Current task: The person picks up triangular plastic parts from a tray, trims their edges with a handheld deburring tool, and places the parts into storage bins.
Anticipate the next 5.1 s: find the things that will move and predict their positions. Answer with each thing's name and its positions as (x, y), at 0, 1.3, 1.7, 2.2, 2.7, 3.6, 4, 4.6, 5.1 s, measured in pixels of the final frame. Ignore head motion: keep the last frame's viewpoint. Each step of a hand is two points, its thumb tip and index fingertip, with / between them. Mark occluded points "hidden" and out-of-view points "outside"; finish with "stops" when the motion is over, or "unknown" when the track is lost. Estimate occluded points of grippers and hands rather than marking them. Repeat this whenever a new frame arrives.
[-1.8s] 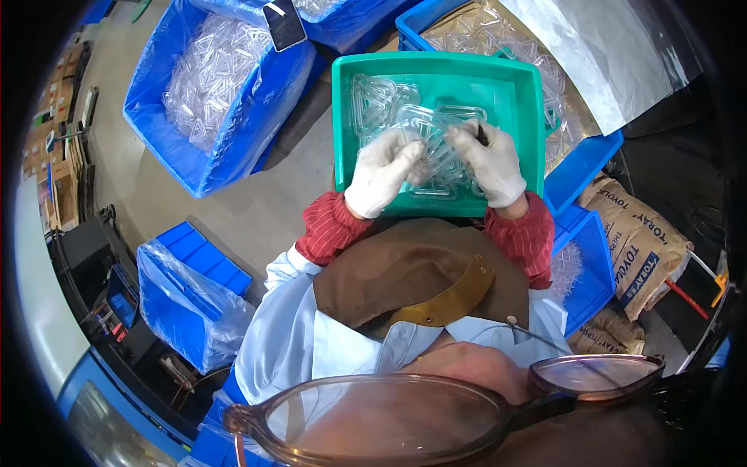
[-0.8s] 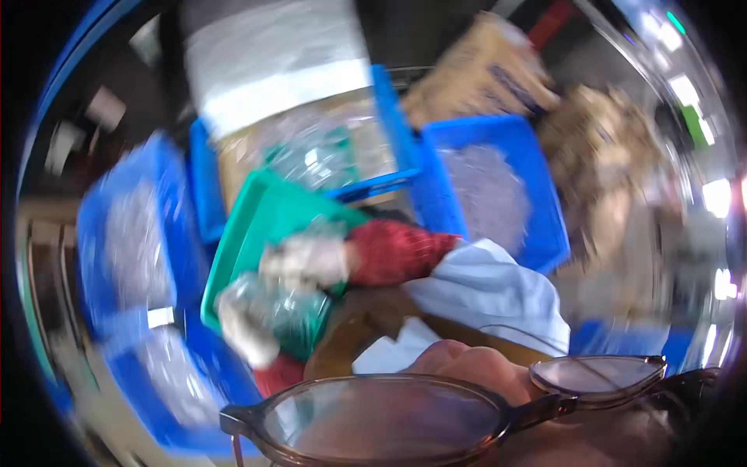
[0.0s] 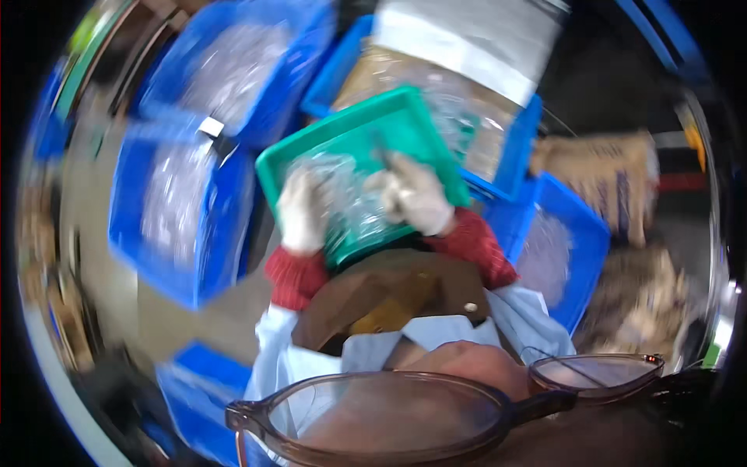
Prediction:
black deburring tool: (390, 169) (364, 171) (354, 190) (352, 193) (352, 193) (373, 161) (366, 181) (357, 180) (366, 168)
clear triangular plastic part: (338, 190) (321, 191) (333, 205) (332, 211) (334, 211) (336, 192) (328, 184) (319, 187) (345, 202)
left hand: (306, 177)/(314, 168) (293, 181)/(308, 177) (300, 177)/(343, 169) (305, 185)/(342, 178) (310, 182)/(339, 174) (308, 181)/(324, 173) (284, 181)/(323, 177) (307, 191)/(311, 182) (339, 212)/(344, 194)
right hand: (385, 177)/(371, 161) (370, 186)/(357, 156) (372, 208)/(345, 179) (372, 215)/(344, 187) (371, 217)/(344, 189) (361, 175)/(352, 165) (354, 186)/(344, 176) (355, 189)/(344, 175) (364, 168)/(358, 153)

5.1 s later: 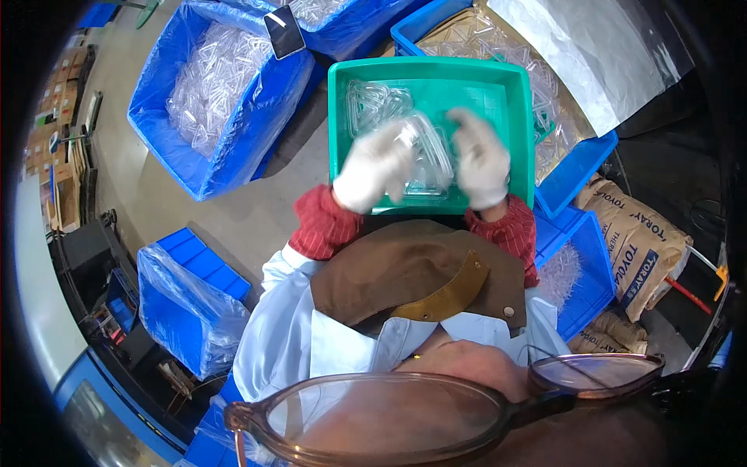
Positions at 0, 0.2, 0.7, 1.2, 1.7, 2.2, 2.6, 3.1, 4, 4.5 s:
black deburring tool: (462, 131) (481, 123) (459, 150) (475, 142) (505, 105) (487, 130) (476, 130) (472, 130) (440, 148) hidden
clear triangular plastic part: (424, 154) (421, 142) (407, 133) (377, 141) (354, 115) (318, 108) (298, 118) hidden hidden hidden
clear triangular plastic part: hidden hidden hidden (478, 170) (466, 118) (433, 94) (421, 106) (407, 117) (399, 138) (419, 159)
left hand: (413, 161)/(425, 143) (410, 149)/(414, 132) (385, 124)/(395, 130) (365, 131)/(373, 142) (338, 120)/(347, 120) (291, 112)/(308, 117) (275, 123)/(291, 127) (348, 87)/(360, 80) (371, 109)/(386, 126) (403, 140)/(407, 158)
right hand: (461, 129)/(462, 111) (471, 127)/(470, 112) (431, 147)/(427, 151) (466, 159)/(474, 145) (478, 109)/(492, 115) (469, 105)/(460, 112) (455, 105)/(447, 116) (441, 119)/(439, 125) (430, 158)/(429, 141) (456, 124)/(456, 117)

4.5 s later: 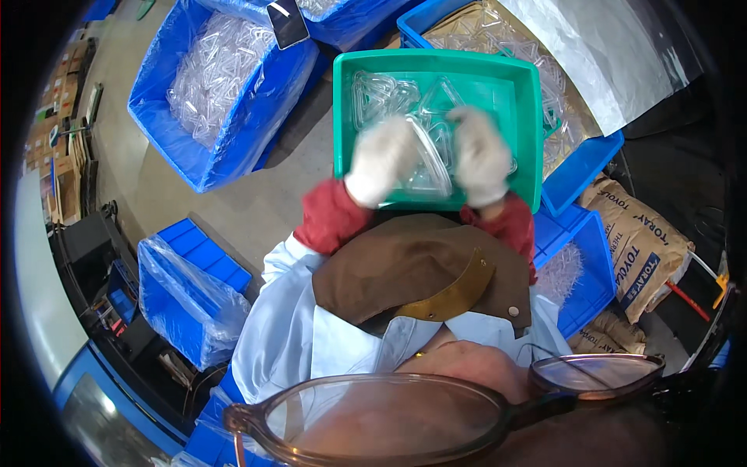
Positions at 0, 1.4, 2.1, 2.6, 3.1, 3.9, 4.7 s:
black deburring tool: hidden (482, 113) (480, 123) (456, 146) (485, 115) (425, 89) (481, 126)
clear triangular plastic part: (427, 154) (429, 107) (432, 125) (419, 127) (461, 186) (337, 117) (267, 96)
clear triangular plastic part: hidden hidden hidden hidden hidden (398, 95) (430, 98)
left hand: (412, 134)/(415, 152) (405, 96)/(409, 92) (421, 114)/(421, 103) (402, 104)/(412, 118) (445, 159)/(449, 167) (320, 128)/(332, 131) (248, 107)/(255, 106)
right hand: (466, 120)/(466, 112) (454, 113)/(455, 103) (452, 120)/(452, 120) (450, 157)/(448, 136) (468, 121)/(466, 111) (416, 100)/(421, 87) (451, 117)/(447, 112)

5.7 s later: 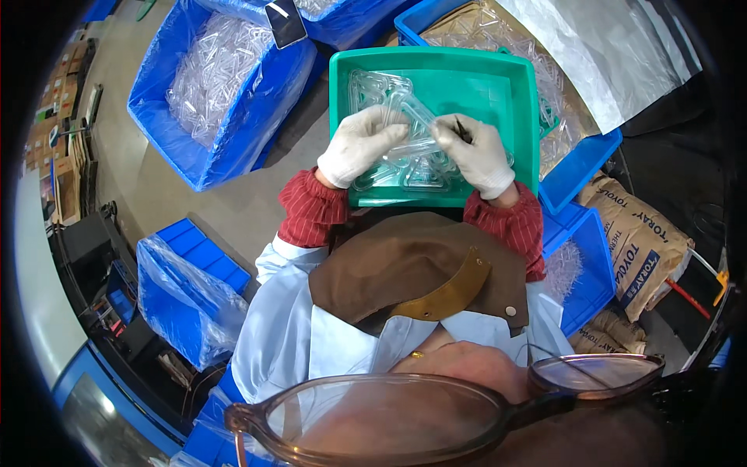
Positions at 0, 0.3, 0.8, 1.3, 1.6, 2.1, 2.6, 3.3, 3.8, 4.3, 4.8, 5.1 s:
black deburring tool: (463, 133) (469, 123) (463, 118) (451, 143) (461, 140) (469, 130) (446, 142) (455, 135) (462, 133) (458, 79) (430, 85) (483, 94)
clear triangular plastic part: (411, 128) (408, 131) (417, 128) (403, 119) (406, 116) (416, 142) (405, 117) (408, 131) (413, 128) (370, 125) (336, 119) (359, 97)
clear triangular plastic part: hidden hidden hidden hidden hidden hidden hidden hidden hidden hidden (394, 88) (447, 91)
left hand: (399, 118)/(401, 120) (382, 103)/(398, 117) (403, 110)/(393, 92) (389, 105)/(395, 109) (406, 119)/(400, 105) (415, 138)/(415, 97) (388, 105)/(387, 101) (401, 115)/(410, 122) (411, 126)/(412, 121) (370, 131)/(372, 126) (314, 128)/(324, 123) (329, 106)/(338, 108)
right hand: (434, 130)/(433, 133) (453, 120)/(445, 117) (435, 118)/(436, 117) (432, 146)/(430, 134) (436, 129)/(433, 135) (445, 122)/(443, 140) (433, 151)/(432, 132) (450, 135)/(451, 124) (445, 131)/(449, 119) (427, 82)/(439, 92) (416, 97)/(426, 94) (462, 98)/(467, 86)

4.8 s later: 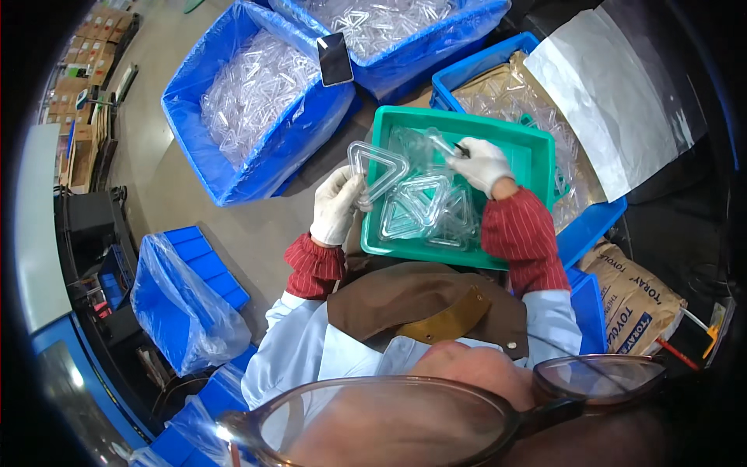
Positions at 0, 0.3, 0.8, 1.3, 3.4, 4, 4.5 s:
black deburring tool: (462, 151) (510, 167) (526, 194) (501, 204) (523, 197) (520, 194) (484, 201)
clear triangular plastic part: (376, 170) (401, 154) hidden hidden hidden hidden hidden
clear triangular plastic part: (430, 148) (479, 160) (481, 156) (462, 186) (372, 34) hidden hidden
clear triangular plastic part: hidden hidden hidden hidden (489, 156) (447, 173) (453, 181)
left hand: (355, 175)/(363, 172) (373, 159)/(379, 161) (423, 77)/(415, 71) (447, 157)/(451, 180) (395, 71)/(389, 62) (436, 158)/(442, 168) (440, 167)/(445, 176)
right hand: (449, 161)/(456, 158) (491, 169)/(496, 158) (502, 178)/(501, 171) (496, 215)/(489, 193) (509, 172)/(507, 162) (503, 196)/(502, 182) (478, 208)/(474, 193)

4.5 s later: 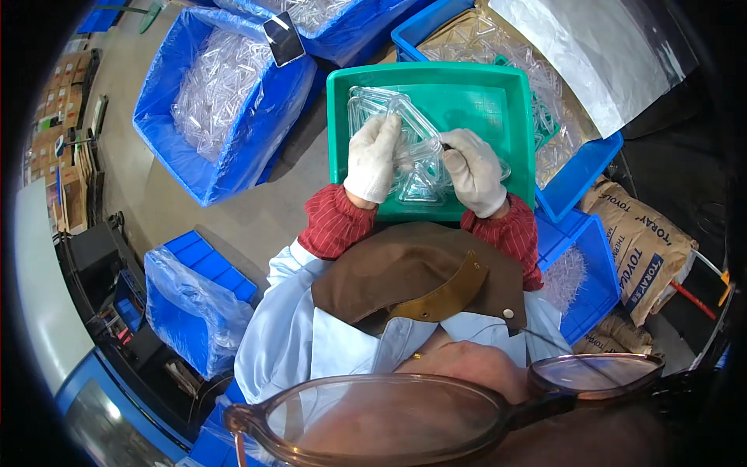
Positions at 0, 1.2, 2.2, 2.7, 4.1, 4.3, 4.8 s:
black deburring tool: (448, 147) hidden (467, 145) (478, 128) (398, 104) (443, 101) (476, 150)
clear triangular plastic part: (411, 132) (396, 166) hidden hidden hidden hidden hidden
clear triangular plastic part: hidden (386, 108) (393, 136) (410, 142) (338, 156) (330, 145) hidden
clear triangular plastic part: hidden hidden hidden hidden (376, 111) (408, 105) (434, 118)
left hand: (394, 120)/(404, 128) (362, 155)/(375, 158) (365, 108)/(398, 120) (398, 130)/(399, 137) (309, 148)/(326, 168) (307, 140)/(320, 158) (388, 73)/(407, 87)
right hand: (441, 155)/(436, 140) (407, 105)/(408, 94) (439, 140)/(428, 133) (448, 119)/(447, 117) (397, 112)/(404, 106) (427, 109)/(428, 99) (470, 132)/(466, 118)

